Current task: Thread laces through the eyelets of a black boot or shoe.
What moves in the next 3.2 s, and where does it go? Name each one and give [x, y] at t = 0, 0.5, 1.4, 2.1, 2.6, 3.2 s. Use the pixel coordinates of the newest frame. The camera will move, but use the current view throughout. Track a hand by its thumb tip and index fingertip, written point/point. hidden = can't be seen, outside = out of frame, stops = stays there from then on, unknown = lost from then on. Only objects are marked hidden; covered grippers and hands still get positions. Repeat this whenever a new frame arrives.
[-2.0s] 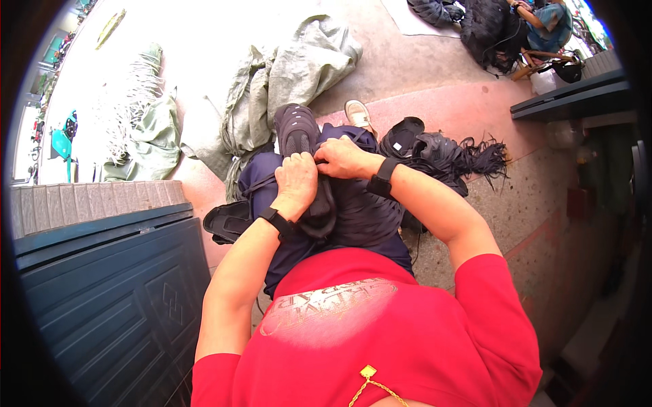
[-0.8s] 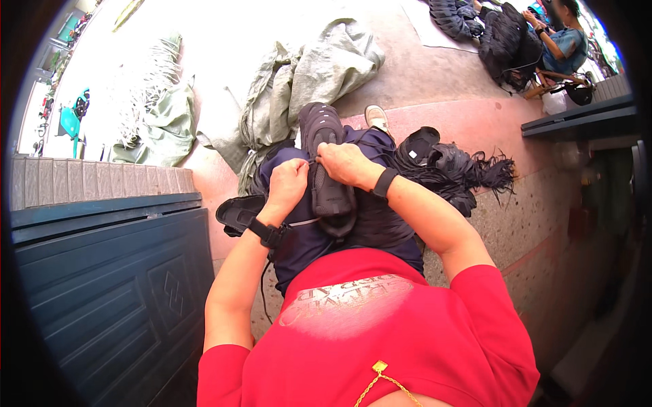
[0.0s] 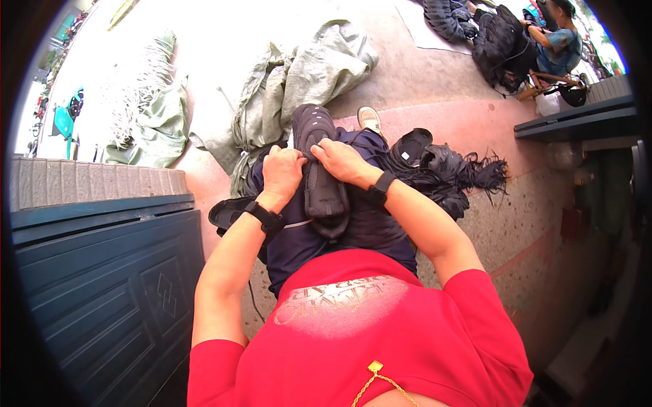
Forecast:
black shoelace: [309, 157] [308, 166] [319, 168] [324, 148] [313, 155] [394, 187]
left hand: [304, 161]/[300, 159] [303, 173]/[305, 161] [306, 177]/[309, 166] [324, 159]/[326, 157] [298, 148]/[297, 144] [304, 151]/[306, 146]
right hand: [316, 152]/[322, 150] [312, 172]/[318, 171] [327, 188]/[333, 187] [331, 144]/[320, 146] [330, 138]/[320, 145] [485, 120]/[460, 127]

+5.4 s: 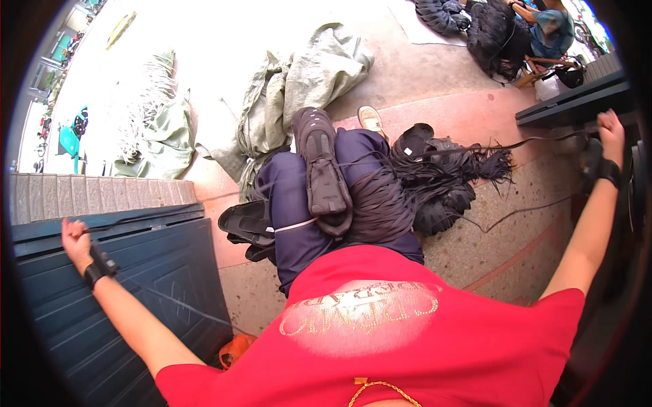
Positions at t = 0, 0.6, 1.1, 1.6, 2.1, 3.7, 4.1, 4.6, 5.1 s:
left hand: [75, 199]/[77, 207] [309, 166]/[306, 166] [313, 163]/[311, 163] [307, 160]/[305, 161] [313, 156]/[307, 154] [246, 163]/[249, 157] [301, 172]/[299, 171] [303, 169]/[301, 170] [306, 169]/[301, 171]

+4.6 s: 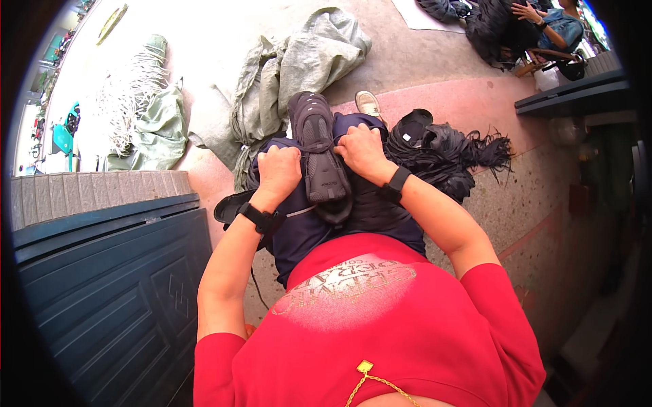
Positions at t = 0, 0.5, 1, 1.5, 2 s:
left hand: [299, 156]/[296, 158] [302, 156]/[296, 159] [302, 165]/[297, 160] [316, 142]/[314, 139] [331, 120]/[330, 123]
right hand: [338, 151]/[346, 148] [334, 156]/[346, 153] [335, 157]/[336, 153] [334, 159]/[333, 156] [334, 172]/[327, 167]

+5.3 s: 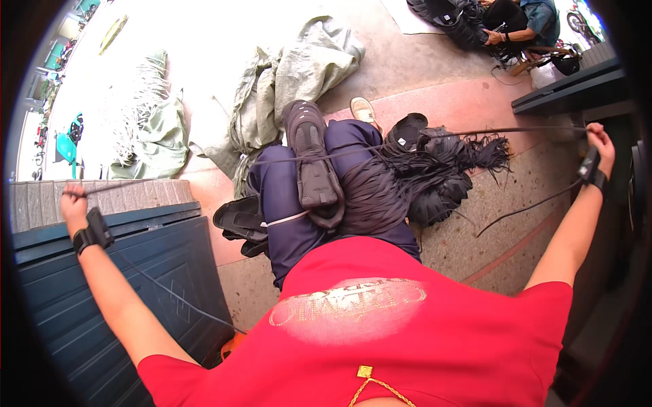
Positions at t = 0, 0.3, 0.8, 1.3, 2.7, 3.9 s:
black shoelace: [314, 158] [322, 158] [321, 155] [319, 155] [322, 156] [370, 129]
left hand: [67, 180]/[66, 187] [159, 140]/[158, 147] [298, 161]/[300, 159] [297, 166]/[295, 165] [304, 170]/[302, 162] [305, 148]/[304, 143]
right hand: [606, 123]/[607, 121] [443, 116]/[439, 114] [345, 161]/[346, 161] [344, 165]/[344, 162] [344, 161]/[342, 156] [532, 53]/[524, 46]

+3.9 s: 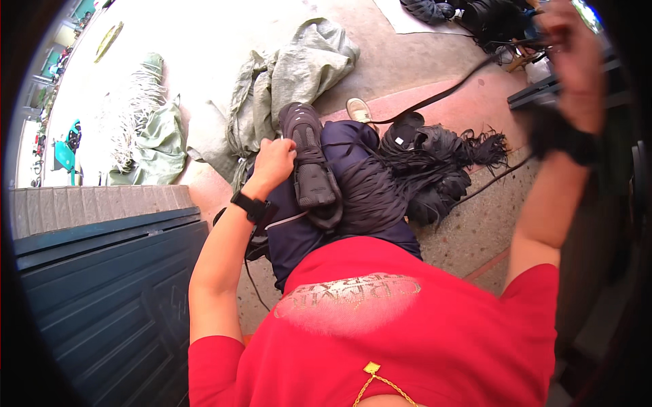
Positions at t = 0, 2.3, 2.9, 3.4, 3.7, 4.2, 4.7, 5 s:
black shoelace: [357, 127] [311, 161] stops
left hand: [294, 153]/[292, 149] [209, 99]/[213, 112] [240, 160]/[244, 164] [287, 182]/[289, 180] [287, 177]/[286, 178] [290, 174]/[287, 176] [293, 175]/[287, 175] [297, 186]/[288, 178]

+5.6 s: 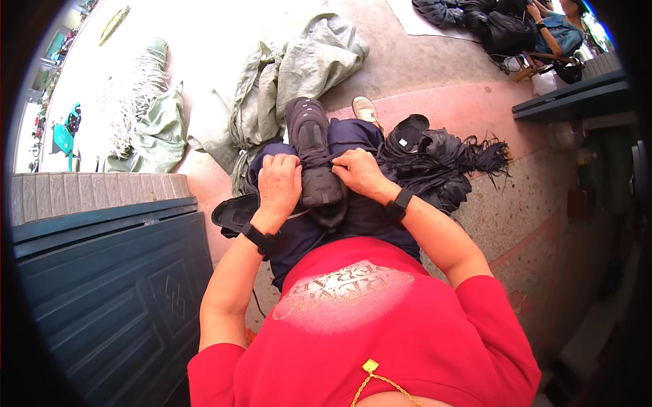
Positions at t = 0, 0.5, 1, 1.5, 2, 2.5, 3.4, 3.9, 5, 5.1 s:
black shoelace: [317, 160] [320, 153] [327, 160] [333, 167] [323, 166] [315, 160] [321, 162] [317, 157] [310, 161] [309, 161]
left hand: [299, 171]/[297, 163] [310, 150]/[305, 147] [311, 157]/[314, 149] [321, 166]/[327, 157] [317, 156]/[312, 162] [291, 166]/[293, 151] [313, 157]/[303, 163] [287, 167]/[296, 150] [268, 172]/[268, 170] [269, 172]/[269, 169]

